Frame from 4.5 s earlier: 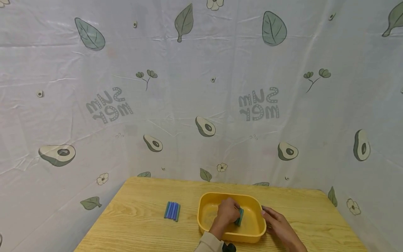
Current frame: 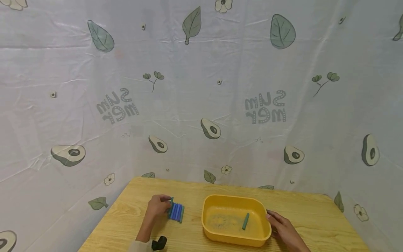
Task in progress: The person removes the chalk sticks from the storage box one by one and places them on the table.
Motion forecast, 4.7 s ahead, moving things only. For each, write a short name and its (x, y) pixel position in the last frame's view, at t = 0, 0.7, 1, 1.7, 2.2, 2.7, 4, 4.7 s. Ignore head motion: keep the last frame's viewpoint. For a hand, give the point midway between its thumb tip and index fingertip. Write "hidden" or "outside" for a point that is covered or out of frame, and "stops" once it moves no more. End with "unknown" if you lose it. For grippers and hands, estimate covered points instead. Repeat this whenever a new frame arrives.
left hand: (175, 202) (172, 205) (172, 205) (174, 202) (180, 200) (193, 198) (229, 201) (246, 208)

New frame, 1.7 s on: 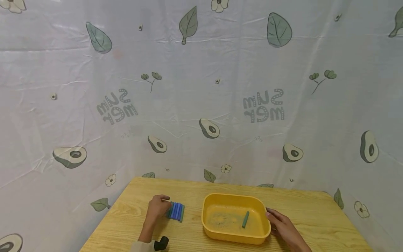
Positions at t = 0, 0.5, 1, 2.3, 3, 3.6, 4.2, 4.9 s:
left hand: (175, 201) (180, 199) (193, 197) (229, 200) (246, 207) (252, 214) (248, 216) (250, 217)

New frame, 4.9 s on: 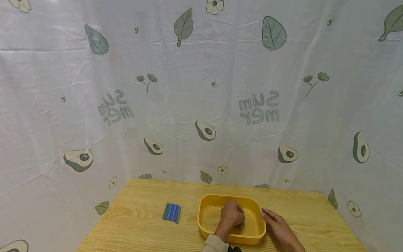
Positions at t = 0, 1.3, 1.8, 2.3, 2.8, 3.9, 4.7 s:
green chalk stick: (242, 218) (234, 213) (225, 206) (211, 202) (194, 201) (173, 204) hidden
left hand: (246, 218) (240, 209) (230, 201) (217, 197) (200, 197) (177, 200) unknown

